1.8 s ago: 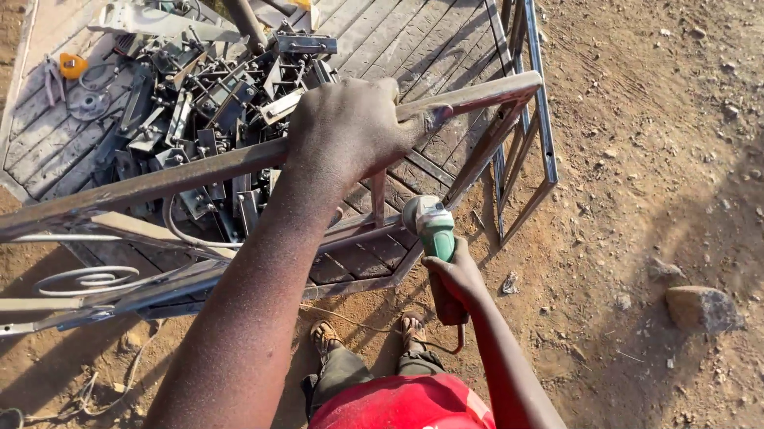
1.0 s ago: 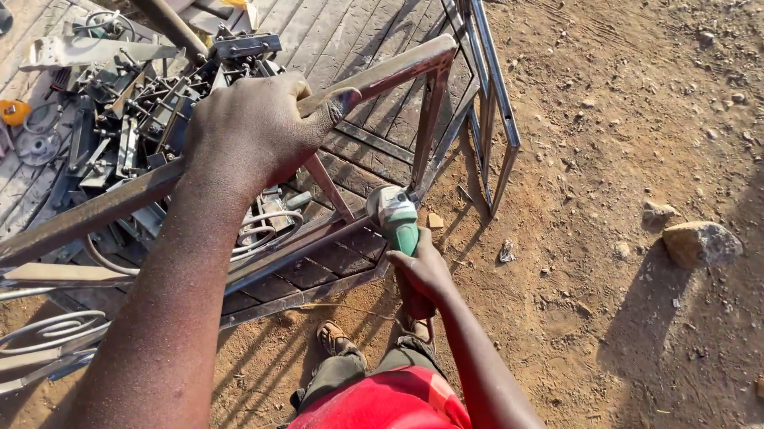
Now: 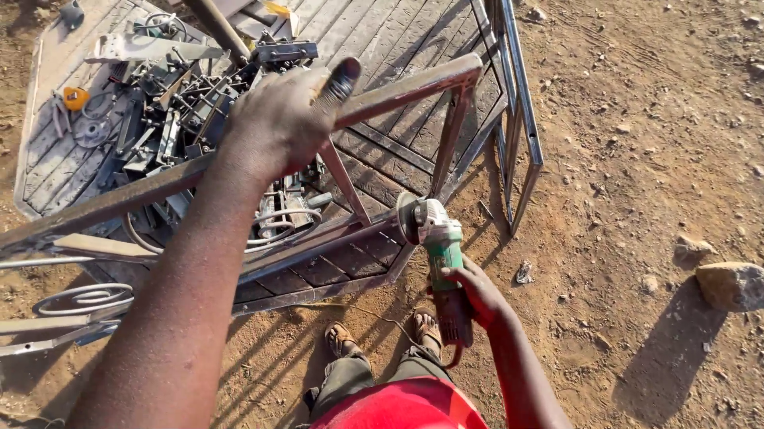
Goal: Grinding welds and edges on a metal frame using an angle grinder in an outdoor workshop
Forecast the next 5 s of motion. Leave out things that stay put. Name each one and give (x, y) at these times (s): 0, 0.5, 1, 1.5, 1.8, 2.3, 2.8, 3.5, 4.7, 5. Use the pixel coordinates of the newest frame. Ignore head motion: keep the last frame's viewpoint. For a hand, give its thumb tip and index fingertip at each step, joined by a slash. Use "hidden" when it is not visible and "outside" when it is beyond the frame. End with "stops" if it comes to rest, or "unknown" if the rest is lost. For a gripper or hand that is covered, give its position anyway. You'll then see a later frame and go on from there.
green angle grinder: (444, 262) (427, 271) (427, 259) (423, 246) (422, 253) (419, 258) (429, 229) (426, 203) (430, 205) (429, 248)
metal frame with scrollwork: (113, 250) (102, 221) (121, 257) (130, 253) (126, 251) (132, 251) (142, 231) (136, 224) (141, 225) (151, 223)
left hand: (344, 79)/(330, 81) (297, 10)/(313, 73) (272, 73)/(251, 72) (270, 86)/(243, 79) (264, 87)/(244, 97) (265, 83)/(251, 102) (253, 43)/(234, 49) (172, 5)/outside (174, 11)/outside (195, 8)/(200, 10)
right hand: (443, 271)/(438, 262) (432, 278)/(413, 285) (429, 261)/(414, 275) (423, 246)/(413, 261) (423, 257)/(417, 266) (419, 264)/(412, 263) (414, 238)/(412, 231) (427, 216)/(406, 199) (433, 216)/(416, 211) (426, 247)/(425, 261)

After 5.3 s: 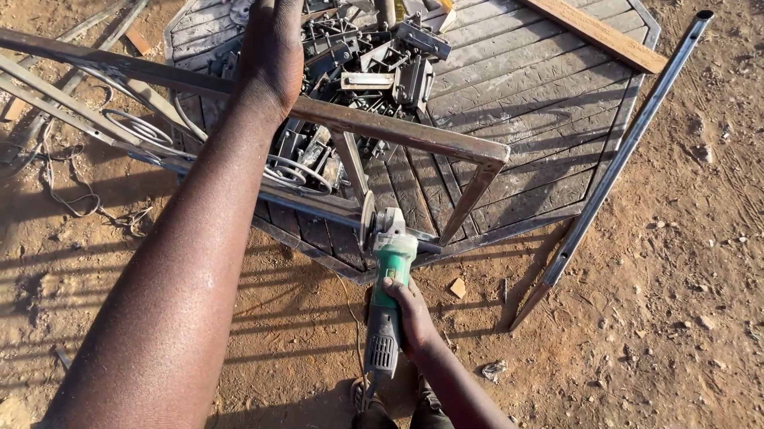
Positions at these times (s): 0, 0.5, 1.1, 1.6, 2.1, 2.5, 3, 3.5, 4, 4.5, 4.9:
green angle grinder: (390, 280) (417, 305) (421, 310) (401, 289) (390, 289) (405, 324) (425, 289) (436, 256) (413, 247) (350, 242) (401, 239)
metal frame with scrollwork: (161, 107) (167, 105) (161, 109) (144, 121) (154, 123) (150, 118) (248, 147) (269, 150) (270, 141) (273, 133) (272, 128)
left hand: outside (375, 21)/(348, 58) (384, 36)/(350, 66) (399, 57)/(360, 53) (392, 89)/(375, 90) (321, 113)/(317, 130) (430, 119)/(398, 100) (126, 37)/(120, 56) (143, 32)/(125, 62) (152, 17)/(137, 60) (158, 15)/(141, 39)
right hand: (386, 285)/(384, 283) (411, 311)/(413, 305) (409, 327)/(428, 303) (381, 295)/(411, 294) (368, 293)/(399, 298) (386, 340)/(412, 329) (408, 301)/(427, 295) (421, 265)/(441, 260) (394, 255)/(422, 253) (339, 256)/(363, 247) (381, 247)/(410, 248)

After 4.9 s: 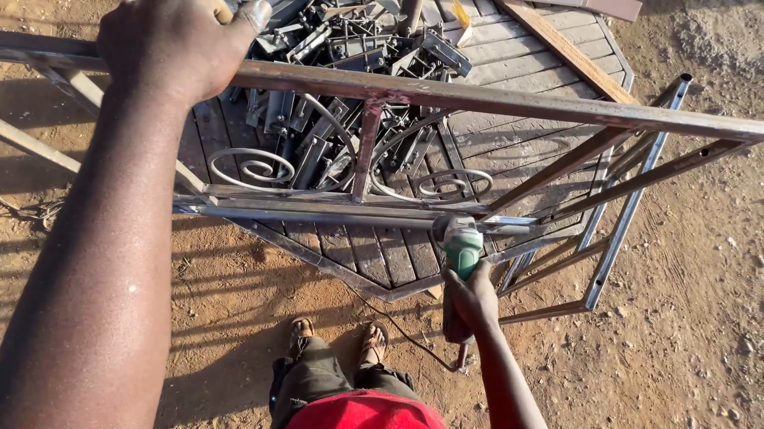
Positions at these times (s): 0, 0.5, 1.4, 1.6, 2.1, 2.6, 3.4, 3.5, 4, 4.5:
green angle grinder: (461, 262) (336, 256) (257, 245) (322, 250) (451, 264) (428, 277) (513, 243) (523, 238) (636, 288) outside
metal frame with scrollwork: (366, 149) (324, 146) (294, 130) (293, 127) (336, 125) (361, 131) (369, 135) (372, 135) (366, 147) (394, 184)
left hand: (263, 4)/(223, 25) (261, 27)/(249, 61) (257, 37)/(261, 61) (257, 35)/(250, 66) (275, 25)/(244, 63) (402, 53)/(386, 57) (402, 50)/(399, 48) (404, 49)/(390, 59) (401, 95)/(392, 92) (447, 176)/(385, 146)
right hand: (444, 270)/(466, 270) (316, 264)/(347, 264) (237, 265)/(273, 252) (302, 263)/(332, 256) (432, 269)/(453, 268) (416, 285)/(421, 276) (495, 252)/(505, 241) (498, 247)/(512, 240) (610, 307)/(634, 288) outside

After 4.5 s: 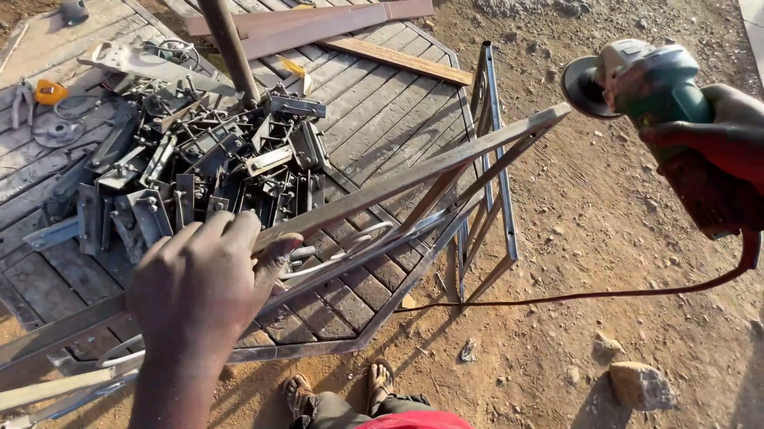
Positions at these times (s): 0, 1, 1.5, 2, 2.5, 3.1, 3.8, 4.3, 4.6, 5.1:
green angle grinder: (674, 119) (618, 141) (585, 152) (623, 145) (566, 162) (428, 229) (349, 289) (356, 270) (354, 271) (574, 194)
metal frame with scrollwork: (269, 276) (287, 275) (281, 283) (251, 295) (246, 302) (252, 304) (240, 296) (223, 284) (229, 274) (246, 300)
left hand: (310, 246)/(245, 246) (307, 234)/(246, 245) (311, 242)/(249, 252) (309, 226)/(248, 234) (298, 233)/(248, 234) (246, 277)/(215, 267) (45, 319)/outside (34, 290)/outside (40, 286)/outside (62, 337)/outside
right hand: (641, 136)/(657, 127) (602, 167)/(618, 139) (562, 185)/(583, 147) (579, 158)/(611, 150) (535, 189)/(562, 155) (417, 276)/(441, 233) (344, 344)/(368, 265) (355, 314)/(372, 242) (344, 314)/(375, 250) (534, 208)/(566, 182)

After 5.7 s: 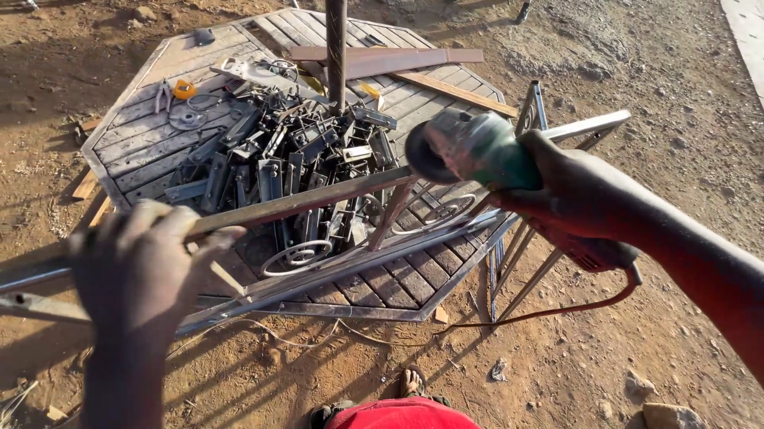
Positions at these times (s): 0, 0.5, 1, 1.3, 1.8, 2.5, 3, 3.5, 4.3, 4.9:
green angle grinder: (507, 169) (523, 183) (518, 163) (425, 193) (375, 186) (415, 168) (149, 202) (49, 213) (170, 201) (238, 194)
metal frame with scrollwork: (392, 214) (380, 213) (367, 217) (362, 228) (348, 228) (345, 222) (306, 246) (310, 237) (324, 211) (324, 229)
left hand: (234, 237)/(189, 223) (101, 266)/(58, 249) (63, 279)/(67, 301) (47, 273)/(35, 298) (47, 255)/(41, 284) (54, 247)/(27, 273) (55, 251)/(56, 255) (81, 253)/(71, 246) (53, 245)/(59, 255) (58, 242)/(52, 273)
right hand: (499, 203)/(520, 163) (505, 199)/(520, 172) (496, 188)/(511, 166) (412, 225)/(431, 190) (369, 222)/(381, 186) (397, 192)/(412, 162) (138, 244)/(165, 192) (43, 259)/(73, 212) unknown

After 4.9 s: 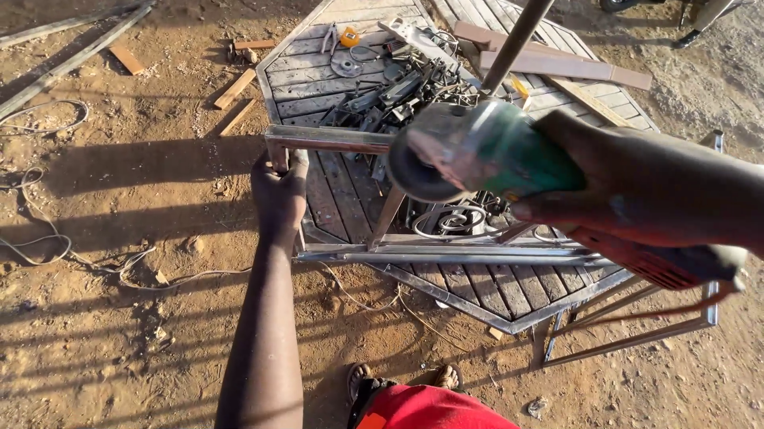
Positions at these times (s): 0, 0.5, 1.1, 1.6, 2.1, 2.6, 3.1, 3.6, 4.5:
green angle grinder: (537, 169) (633, 179) (752, 368) (537, 338) (495, 287) (472, 283) (489, 313) (475, 317) (367, 306)
metal frame with scrollwork: (531, 220) (542, 219) (554, 206) (575, 209) (577, 197) (563, 177) (559, 170) (572, 172) (476, 156)
left hand: (301, 151)/(293, 176) (296, 154)/(277, 158) (280, 149)/(277, 172) (361, 108)/(331, 145) (448, 119)/(405, 157) (448, 97)/(410, 124) (446, 95)/(413, 117) (450, 100)/(415, 124) (380, 143)/(390, 136)
right hand: (522, 215)/(538, 184) (611, 222)/(611, 185) (738, 375)/(742, 380) (525, 359)/(543, 334) (482, 307)/(510, 282) (455, 296)/(482, 279) (474, 323)/(500, 310) (469, 337)/(481, 310) (349, 321)/(378, 306)

